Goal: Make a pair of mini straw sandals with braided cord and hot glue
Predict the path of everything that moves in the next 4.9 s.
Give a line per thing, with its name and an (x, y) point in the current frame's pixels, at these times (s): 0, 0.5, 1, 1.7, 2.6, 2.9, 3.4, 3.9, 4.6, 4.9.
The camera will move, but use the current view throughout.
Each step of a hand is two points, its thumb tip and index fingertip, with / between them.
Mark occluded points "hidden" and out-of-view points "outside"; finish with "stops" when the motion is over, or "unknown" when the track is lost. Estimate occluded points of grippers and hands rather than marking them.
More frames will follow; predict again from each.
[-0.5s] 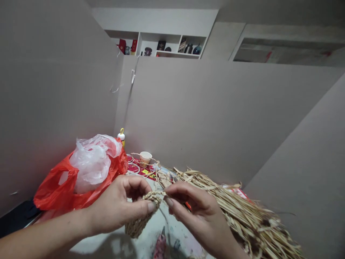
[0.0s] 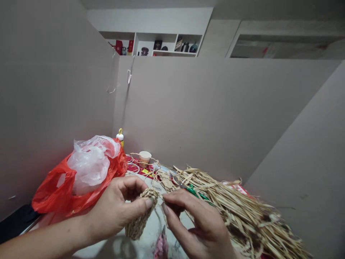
braided straw sole with loose cord: (140, 217) (142, 210) (142, 211) (147, 220) (146, 218) (147, 210) (154, 222) (151, 220) (148, 223) (150, 205)
left hand: (155, 201)/(150, 201) (153, 192)/(147, 193) (153, 193)/(147, 193) (156, 199)/(152, 200) (153, 196)/(150, 197) (151, 193)/(151, 191) (160, 207)/(157, 207) (161, 208)/(156, 209) (161, 209)/(156, 208) (151, 190)/(148, 188)
right hand: (168, 207)/(163, 205) (159, 210)/(153, 212) (155, 212)/(149, 215) (160, 197)/(158, 220) (157, 200)/(150, 212) (160, 201)/(156, 201) (163, 196)/(164, 204) (171, 189)/(162, 195) (161, 210)/(160, 193) (152, 210)/(152, 189)

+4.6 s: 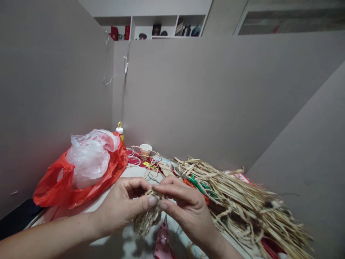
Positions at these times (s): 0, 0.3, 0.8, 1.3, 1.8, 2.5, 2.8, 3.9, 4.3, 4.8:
braided straw sole with loose cord: (147, 214) (149, 197) (158, 190) (159, 190) (159, 191) (167, 198) (166, 200) (164, 177) (165, 181) (166, 180)
left hand: (161, 200)/(156, 200) (150, 182)/(147, 180) (150, 179)/(150, 170) (148, 182)/(149, 178) (151, 185)/(150, 185) (156, 192)/(152, 195) (158, 197)/(154, 199) (156, 189)/(152, 187) (156, 190)/(154, 190) (154, 184)/(152, 191)
right hand: (160, 202)/(159, 184) (152, 202)/(152, 181) (162, 205)/(157, 197) (168, 198)/(166, 186) (168, 196)/(167, 191) (178, 197)/(168, 189) (177, 197)/(164, 175) (158, 185)/(160, 192) (158, 190)/(158, 191) (159, 188)/(158, 189)

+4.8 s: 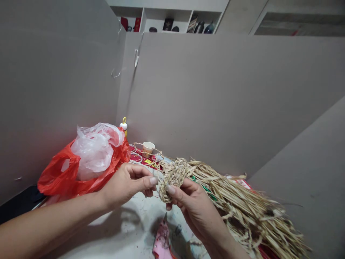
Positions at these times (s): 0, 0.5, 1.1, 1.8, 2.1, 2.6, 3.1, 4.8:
braided straw sole with loose cord: (174, 180) (173, 181) (159, 185) (153, 190) (159, 168) (140, 156) (134, 164) hidden
pink hot glue gun: (162, 242) (162, 242) (162, 242) (162, 242) (162, 242) (162, 242) (162, 242) (202, 211)
left hand: (162, 183)/(159, 189) (161, 188)/(160, 193) (161, 182)/(160, 185) (157, 189)/(159, 185) (154, 170)/(156, 164) (147, 160)/(147, 157) (142, 168)/(138, 167) unknown
right hand: (167, 187)/(164, 188) (164, 189)/(162, 189) (150, 199)/(151, 199) (165, 184)/(161, 175) (170, 174)/(170, 172) (172, 174)/(171, 165) (175, 217)/(172, 214) (181, 199)/(183, 194)

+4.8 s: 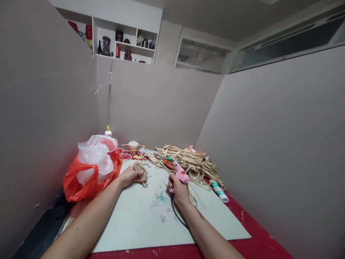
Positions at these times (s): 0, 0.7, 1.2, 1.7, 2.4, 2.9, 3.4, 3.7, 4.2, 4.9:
pink hot glue gun: (180, 173) hidden hidden (165, 170) (169, 192) stops
mini straw sandal with straps: (153, 159) (153, 159) (153, 159) (153, 159) (153, 159) (154, 157) (158, 155) (165, 155) (177, 152) (182, 154)

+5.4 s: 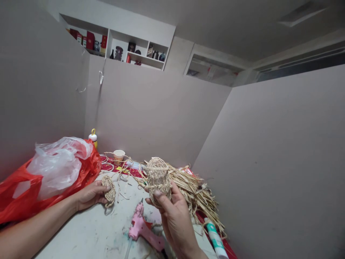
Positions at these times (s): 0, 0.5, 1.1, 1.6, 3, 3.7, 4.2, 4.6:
braided straw sole with loose cord: (108, 190) (108, 190) (109, 190) (109, 190) (109, 192) (109, 192) (116, 195) (117, 197)
mini straw sandal with straps: (158, 181) (155, 181) (153, 183) (151, 183) (141, 189) (135, 194) (137, 191) (136, 191)
left hand: (113, 189)/(110, 191) (113, 189)/(110, 192) (112, 189)/(111, 193) (113, 189)/(111, 193) (113, 191)/(111, 192) (113, 192)/(110, 193) (120, 197)/(119, 197) (122, 199)/(120, 200)
right hand: (155, 188)/(160, 179) (153, 193)/(156, 179) (151, 200)/(153, 178) (148, 204)/(152, 179) (139, 207)/(146, 177) (136, 213)/(136, 186) (135, 205)/(140, 185) (135, 203)/(137, 186)

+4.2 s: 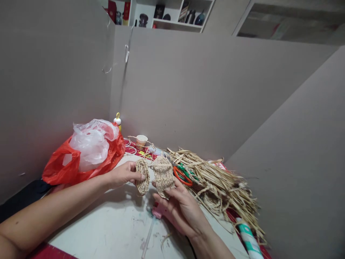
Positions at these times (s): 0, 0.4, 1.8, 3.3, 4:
braided straw sole with loose cord: (142, 176) (143, 178) (139, 162) (151, 183) (154, 193)
mini straw sandal with straps: (163, 176) (163, 176) hidden (173, 169) (173, 169)
left hand: (147, 179)/(145, 179) (149, 181)/(146, 181) (143, 161)/(144, 160) (154, 181)/(153, 177) (158, 192)/(155, 189)
right hand: (162, 189)/(165, 170) (162, 187)/(163, 171) (143, 182)/(143, 180) (168, 190)/(164, 185) (163, 188)/(163, 195)

